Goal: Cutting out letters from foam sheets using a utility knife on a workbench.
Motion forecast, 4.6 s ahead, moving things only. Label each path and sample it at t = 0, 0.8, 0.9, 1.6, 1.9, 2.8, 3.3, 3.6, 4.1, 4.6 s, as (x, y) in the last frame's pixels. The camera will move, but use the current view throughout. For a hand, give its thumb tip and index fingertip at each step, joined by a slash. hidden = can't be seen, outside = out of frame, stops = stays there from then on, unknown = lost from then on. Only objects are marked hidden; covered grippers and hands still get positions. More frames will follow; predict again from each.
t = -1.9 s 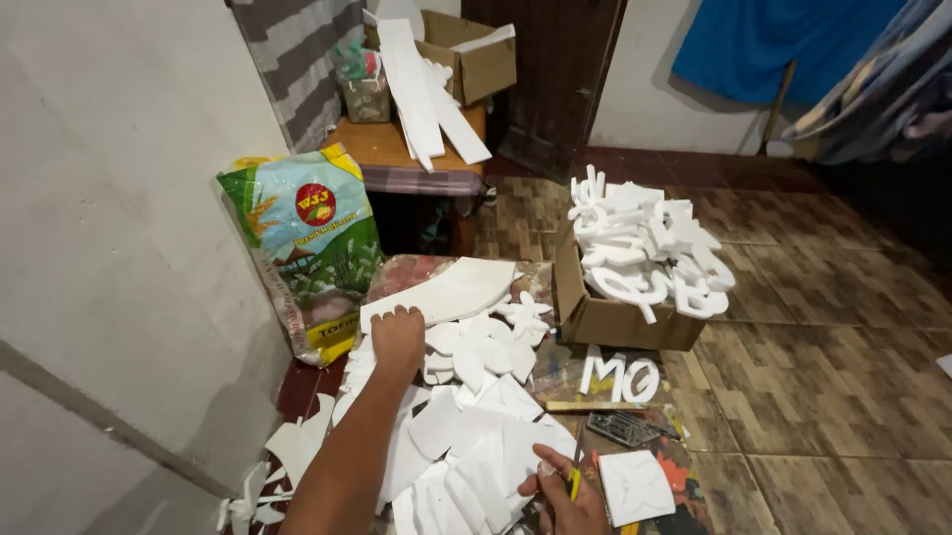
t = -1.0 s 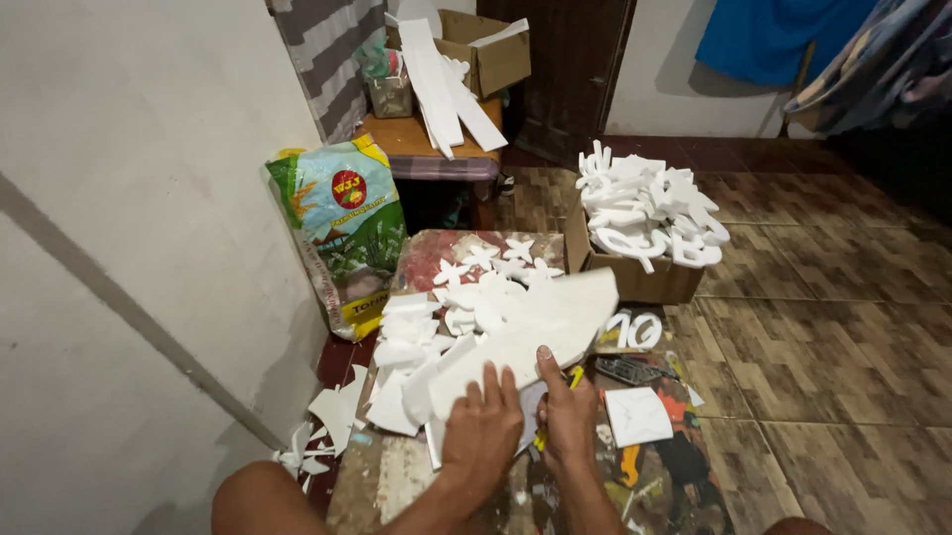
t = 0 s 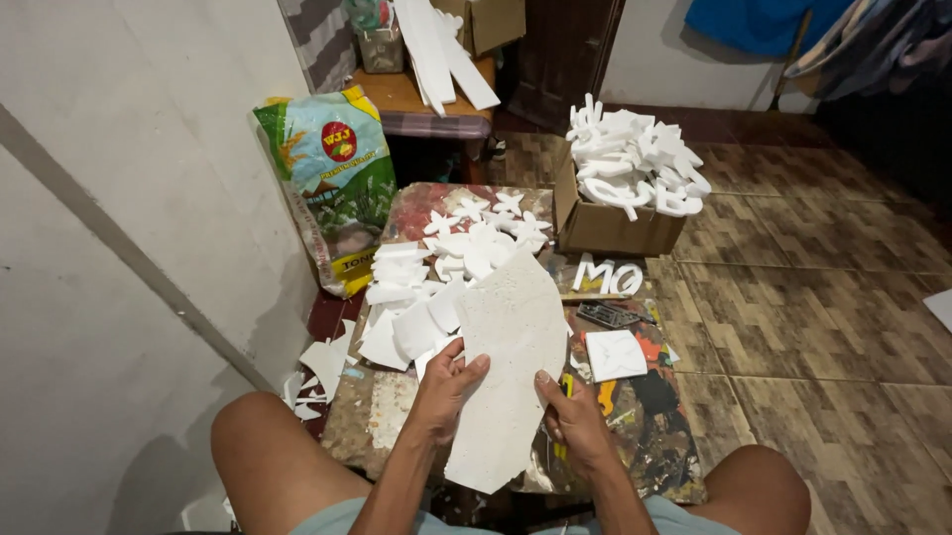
large curved white foam sheet: (509, 364) (495, 353) (495, 354) (543, 233) (482, 238) (423, 213) stops
yellow utility knife: (565, 389) (563, 391) (563, 389) (593, 276) (526, 296) (575, 338) (572, 362) (567, 353) (573, 350) (560, 351)
left hand: (487, 358)/(460, 339) (472, 311)/(462, 301) (468, 308)/(468, 304) (457, 330)/(448, 327) (456, 300)/(444, 294) (365, 227)/(367, 224) (416, 244)/(412, 225) (489, 369)/(488, 378) (507, 432)/(505, 412) (507, 420)/(497, 409)
right hand: (537, 376)/(542, 387) (527, 385)/(547, 390) (525, 385)/(538, 389) (569, 270)/(568, 273) (505, 285)/(515, 280) (555, 333)/(548, 326) (557, 359)/(558, 345) (537, 347)/(558, 350) (538, 351)/(558, 351) (528, 352)/(577, 320)

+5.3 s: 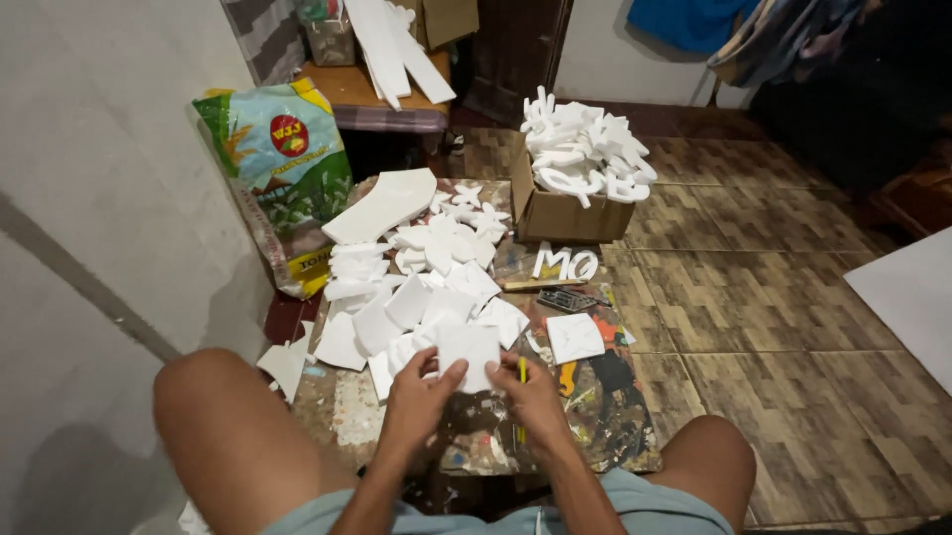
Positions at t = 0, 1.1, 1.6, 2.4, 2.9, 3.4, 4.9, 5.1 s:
yellow utility knife: (522, 370) (539, 268) (529, 366) (506, 349) (500, 347) (500, 345) (468, 336) (467, 339)
small square white foam piece: (469, 357) (456, 343) (448, 358) (444, 346) (444, 367) (440, 381) (434, 338) (430, 337)
flat wooden stick: (540, 284) hidden (516, 355) hidden hidden hidden (521, 370) (521, 370)
left hand: (463, 361)/(436, 347) (450, 338)/(450, 328) (438, 357)/(436, 349) (432, 350)/(422, 336) (440, 368)/(436, 356) (434, 379)/(434, 364) (439, 338)/(430, 333) (440, 336)/(432, 332)
right hand: (486, 366)/(492, 356) (551, 267)/(548, 258) (517, 374)/(525, 369) (501, 367)/(508, 340) (500, 372)/(499, 352) (496, 362)/(495, 341) (465, 352)/(463, 336) (463, 353)/(461, 337)

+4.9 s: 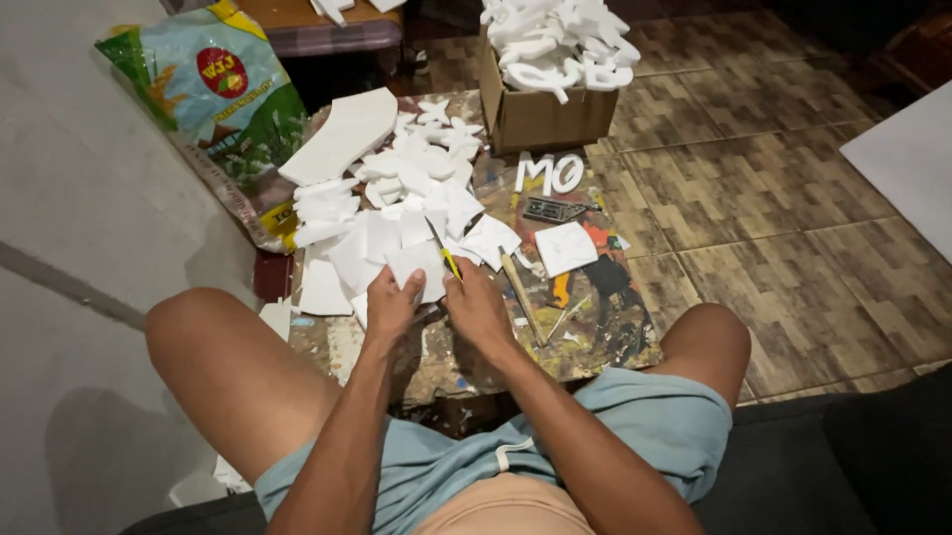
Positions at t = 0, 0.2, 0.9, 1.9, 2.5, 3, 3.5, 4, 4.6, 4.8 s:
yellow utility knife: (449, 262) (448, 265) (453, 274) (442, 283) (443, 282) (444, 283) (443, 284) (444, 286) stops
small square white foam piece: (419, 270) (415, 270) (420, 280) (413, 287) stops
right hand: (448, 278)/(444, 262) (445, 279)/(442, 264) (456, 291)/(451, 274) (451, 308)/(444, 277) (459, 308)/(451, 287) (457, 306)/(453, 288) (462, 308)/(456, 289) (447, 311)/(459, 294) (452, 313)/(445, 294) (452, 317)/(448, 308)

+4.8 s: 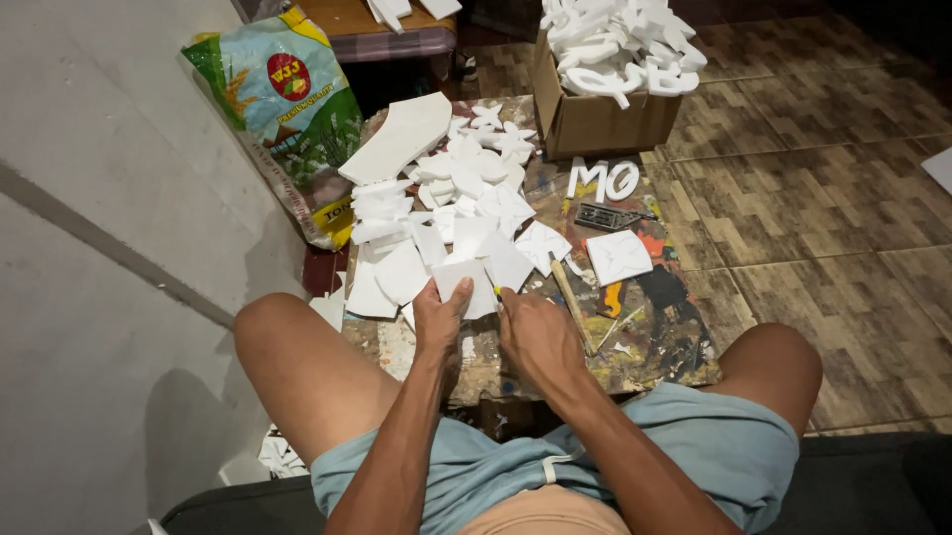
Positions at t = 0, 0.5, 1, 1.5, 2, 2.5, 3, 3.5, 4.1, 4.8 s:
yellow utility knife: (497, 291) (495, 294) (497, 298) (494, 303) (493, 297) (499, 298) (510, 288) (533, 286) (515, 298) (510, 301)
small square white foam piece: (464, 288) (462, 288) (463, 289) (460, 287) (465, 285) (470, 285) (480, 273) (470, 267) stops
left hand: (469, 276)/(460, 274) (469, 277)/(459, 273) (474, 276)/(464, 276) (471, 274)/(460, 270) (476, 276)/(464, 274) (480, 278)/(470, 277) (489, 283)/(474, 274) (462, 279)/(448, 270) stops
right hand: (506, 317)/(501, 308) (502, 318)/(500, 306) (503, 321)/(498, 315) (500, 327)/(493, 320) (498, 319)/(491, 316) (506, 309)/(496, 307) (523, 314)/(512, 309) (544, 310)/(535, 292) (538, 329)/(523, 305) (526, 331)/(515, 309)

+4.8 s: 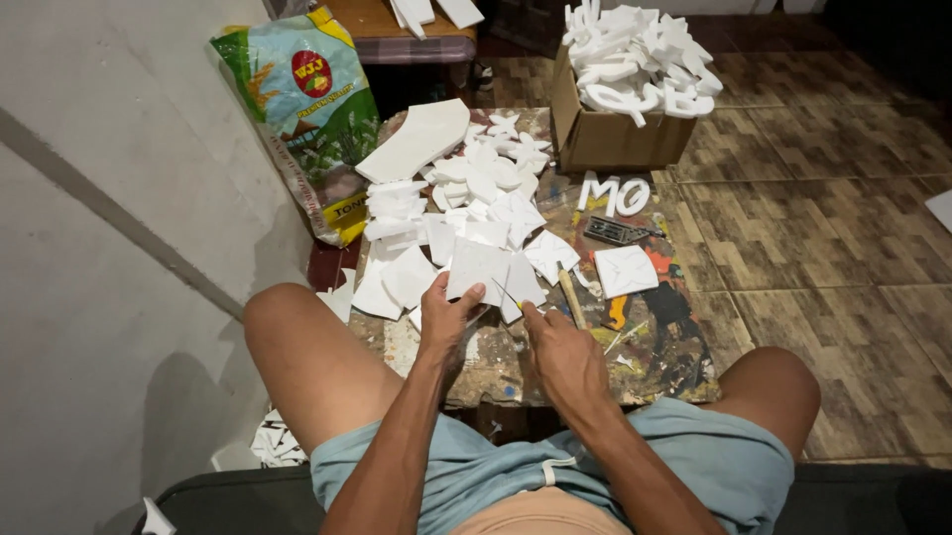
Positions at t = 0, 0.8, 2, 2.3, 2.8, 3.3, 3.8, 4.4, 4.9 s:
yellow utility knife: (519, 305) (515, 307) (512, 313) (513, 317) (519, 320) (543, 280) (560, 269) (540, 281) (529, 282)
small square white foam piece: (479, 272) (478, 273) (482, 274) (481, 275) (473, 266) (483, 274) (475, 274) (459, 276) (476, 263)
left hand: (471, 283)/(459, 276) (477, 283)/(464, 276) (487, 284)/(458, 274) (483, 287)/(466, 278) (476, 279)/(460, 268) (493, 283)/(475, 271) (483, 282)/(470, 272) (475, 277)/(458, 277) (469, 269)/(480, 271)
right hand: (533, 335)/(523, 313) (527, 336)/(521, 322) (519, 344)/(517, 330) (522, 342)/(516, 326) (530, 350)/(525, 333) (529, 285)/(541, 274) (546, 276)/(567, 261) (540, 299)/(538, 277) (514, 290)/(524, 281)

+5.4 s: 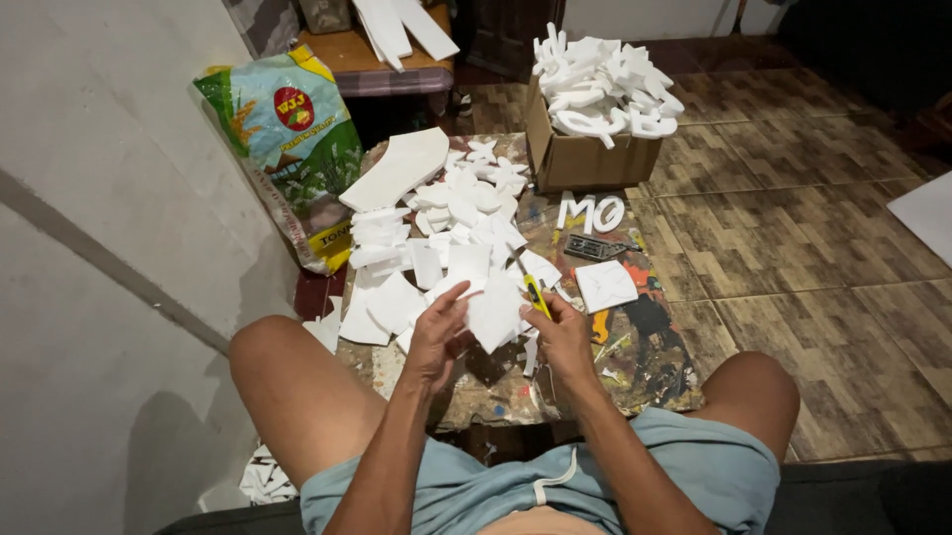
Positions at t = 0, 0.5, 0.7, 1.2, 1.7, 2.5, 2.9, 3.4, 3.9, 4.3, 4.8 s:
yellow utility knife: (534, 291) (504, 293) (491, 297) (488, 303) (488, 306) (486, 309) (485, 308) (484, 311) stops
small square white foam piece: (494, 312) (477, 315) (473, 315) stops
right hand: (522, 308)/(526, 297) (509, 317)/(505, 298) (507, 327)/(499, 300) (502, 329)/(491, 302) (502, 334)/(493, 311) (498, 339)/(491, 319) (492, 335)/(489, 319) (495, 339)/(489, 324) (490, 337)/(487, 327) stops

